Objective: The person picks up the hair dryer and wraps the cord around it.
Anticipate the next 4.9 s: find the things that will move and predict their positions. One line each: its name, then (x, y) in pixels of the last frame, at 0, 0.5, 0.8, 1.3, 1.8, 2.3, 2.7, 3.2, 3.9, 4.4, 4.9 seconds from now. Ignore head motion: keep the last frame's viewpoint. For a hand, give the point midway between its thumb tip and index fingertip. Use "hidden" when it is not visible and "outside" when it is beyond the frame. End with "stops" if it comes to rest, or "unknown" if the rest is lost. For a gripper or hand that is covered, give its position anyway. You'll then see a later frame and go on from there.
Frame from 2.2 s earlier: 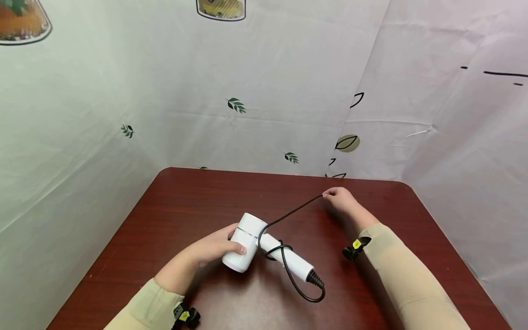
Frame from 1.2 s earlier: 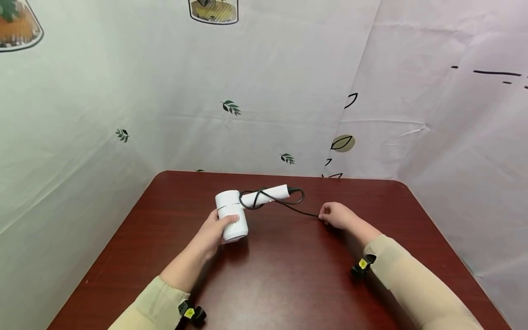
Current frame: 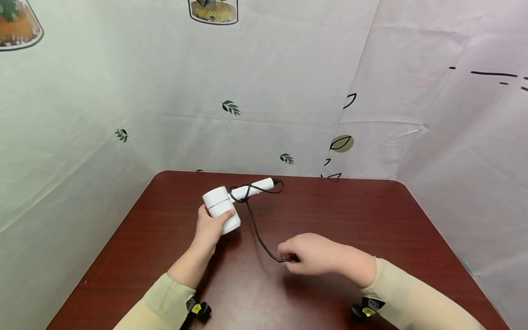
white hair dryer with black cord: (231, 199) (228, 203) (229, 206) (232, 217) (237, 222) (244, 226) (246, 227) (246, 222) (243, 213) (238, 212) (233, 213)
left hand: (215, 208) (211, 211) (211, 215) (213, 222) (218, 227) (226, 229) (229, 232) (228, 228) (225, 221) (220, 220) (216, 221)
right hand: (285, 265) (279, 232) (286, 210) (298, 186) (303, 181) (301, 186) (297, 194) (291, 213) (285, 235) (282, 252) (285, 252)

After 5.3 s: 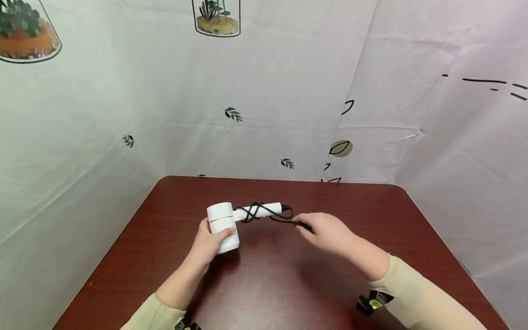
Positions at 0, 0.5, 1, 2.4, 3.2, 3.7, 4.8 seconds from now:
white hair dryer with black cord: (235, 217) (242, 225) (247, 231) (245, 225) (252, 222) (255, 219) hidden
left hand: (218, 225) (225, 231) (231, 237) (228, 230) (237, 228) (237, 218) unknown
right hand: (291, 229) (292, 216) (288, 213) (292, 220) (295, 218) (297, 220) unknown

